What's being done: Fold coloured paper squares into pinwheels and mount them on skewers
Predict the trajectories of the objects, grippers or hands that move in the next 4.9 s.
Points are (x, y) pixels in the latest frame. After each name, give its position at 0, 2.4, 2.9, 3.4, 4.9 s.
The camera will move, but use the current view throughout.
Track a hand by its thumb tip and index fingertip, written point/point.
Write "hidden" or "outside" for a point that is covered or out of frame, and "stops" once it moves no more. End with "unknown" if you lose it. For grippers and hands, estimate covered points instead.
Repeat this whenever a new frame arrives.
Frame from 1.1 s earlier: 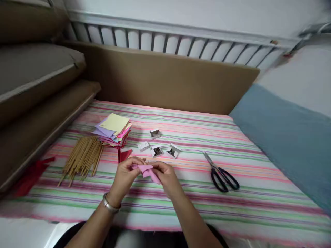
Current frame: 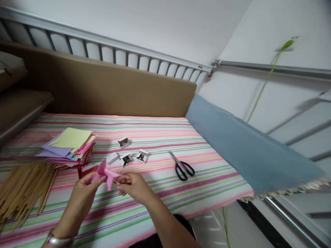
pink paper pinwheel on skewer: (107, 174) (153, 134) stops
red pinwheel paper square: hidden hidden (89, 180) (103, 190) (111, 178)
red folded paper triangle: (88, 171) hidden (85, 181) (88, 187) (87, 192)
right hand: (114, 187)/(115, 184) (120, 182)/(119, 179) (105, 187)/(105, 187) (110, 180)/(113, 171) (120, 172)/(121, 177)

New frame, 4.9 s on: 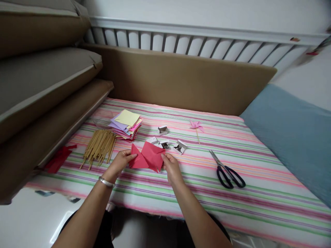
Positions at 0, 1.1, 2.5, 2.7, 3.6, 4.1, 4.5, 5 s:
red pinwheel paper square: (153, 156) (156, 164) (151, 151) (152, 151) (153, 151) (149, 151) (148, 150) (152, 152)
red folded paper triangle: (137, 159) (128, 154) stops
left hand: (138, 154)/(138, 156) (155, 162)/(158, 160) (153, 152)/(151, 150) (154, 153)/(153, 151) (155, 153)/(155, 150) (149, 149)/(149, 148) (148, 149)/(148, 149) (154, 153)/(153, 156)
right hand: (161, 153)/(161, 158) (163, 155)/(162, 156) (156, 158)/(155, 159) (156, 157)/(156, 159) (158, 156)/(158, 158) (156, 159)/(156, 163) (154, 163)/(148, 158) (156, 158)/(155, 158)

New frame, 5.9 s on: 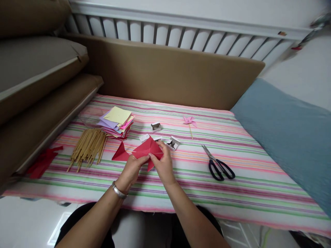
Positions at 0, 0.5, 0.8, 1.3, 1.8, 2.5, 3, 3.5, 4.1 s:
red pinwheel paper square: (148, 152) (150, 160) (151, 157) (139, 150) (139, 151) (146, 156) (151, 161) (155, 162) (153, 158)
left hand: (151, 154)/(152, 151) (151, 160)/(151, 157) (153, 158)/(152, 156) (139, 149)/(137, 150) (140, 152)/(139, 153) (149, 158)/(148, 160) (150, 163)/(146, 166) (152, 164)/(150, 161) (153, 158)/(150, 162)
right hand: (152, 153)/(156, 143) (151, 159)/(155, 143) (152, 155)/(157, 142) (154, 158)/(150, 150) (148, 161)/(144, 162) (150, 159)/(150, 159) (153, 161)/(153, 145) (155, 162)/(153, 146) (153, 155)/(156, 143)

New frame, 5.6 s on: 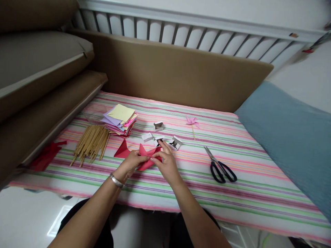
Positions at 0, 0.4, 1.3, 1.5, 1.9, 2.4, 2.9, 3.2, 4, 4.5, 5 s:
red pinwheel paper square: (148, 157) (149, 158) (155, 165) (155, 163) (155, 155) (148, 154) (139, 174) (135, 196) (149, 217) (147, 212) (153, 209)
left hand: (152, 157)/(152, 155) (151, 158)/(152, 157) (152, 167)/(152, 169) (153, 164)/(154, 161) (155, 155)/(154, 154) (149, 152)/(148, 152) (141, 171)/(139, 168) (140, 191)/(135, 190) (153, 213)/(144, 215) (151, 209)/(146, 205) (155, 208)/(153, 202)
right hand: (152, 157)/(152, 159) (153, 159)/(153, 157) (159, 167)/(151, 154) (158, 164)/(152, 151) (156, 155)/(159, 145) (156, 153)/(157, 145) (158, 191)/(150, 182) (163, 215)/(152, 210) (175, 245)/(162, 240) (167, 240)/(158, 235) (170, 228)/(163, 227)

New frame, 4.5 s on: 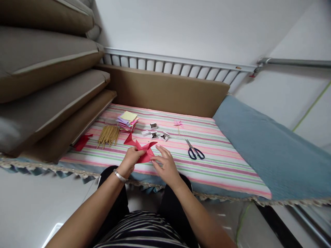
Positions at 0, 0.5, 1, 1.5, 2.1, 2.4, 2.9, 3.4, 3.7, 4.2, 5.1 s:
red pinwheel paper square: (145, 152) (148, 152) (149, 156) (148, 155) (148, 154) (148, 154) (150, 155) (150, 155) (149, 155) (149, 156) (140, 129)
left hand: (147, 151)/(145, 152) (149, 152)/(148, 151) (153, 156)/(152, 155) (150, 154)/(148, 154) (149, 153)/(148, 153) (150, 153)/(147, 153) (154, 155)/(153, 154) (153, 155)/(152, 155) (152, 155)/(150, 155) (153, 156)/(152, 155) (141, 128)/(140, 129)
right hand: (154, 160)/(150, 160) (155, 158)/(153, 158) (152, 156)/(151, 155) (156, 159)/(151, 158) (157, 161)/(153, 161) (157, 162)/(153, 163) (154, 157)/(153, 158) (155, 157)/(154, 157) (154, 156)/(153, 157) (155, 156)/(152, 157) (150, 142)/(148, 143)

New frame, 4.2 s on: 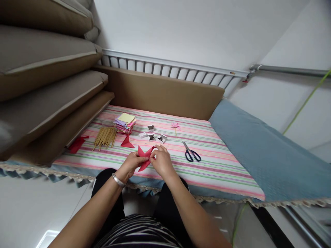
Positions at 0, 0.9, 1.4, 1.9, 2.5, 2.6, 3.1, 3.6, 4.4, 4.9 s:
red pinwheel paper square: (146, 158) (138, 131) (136, 134) (140, 134) (141, 135) (142, 135) (144, 136) (147, 137) stops
left hand: (150, 158)/(149, 157) (139, 130)/(138, 131) (137, 133)/(137, 133) (141, 134)/(140, 135) (142, 134)/(141, 135) (142, 135)/(141, 136) (145, 135)/(144, 136) (149, 136)/(149, 136) stops
right hand: (152, 158)/(149, 159) (147, 144)/(146, 145) (151, 145)/(149, 143) (150, 144)/(148, 145) (153, 147)/(151, 146) (152, 148)/(150, 147) (151, 138)/(150, 139) stops

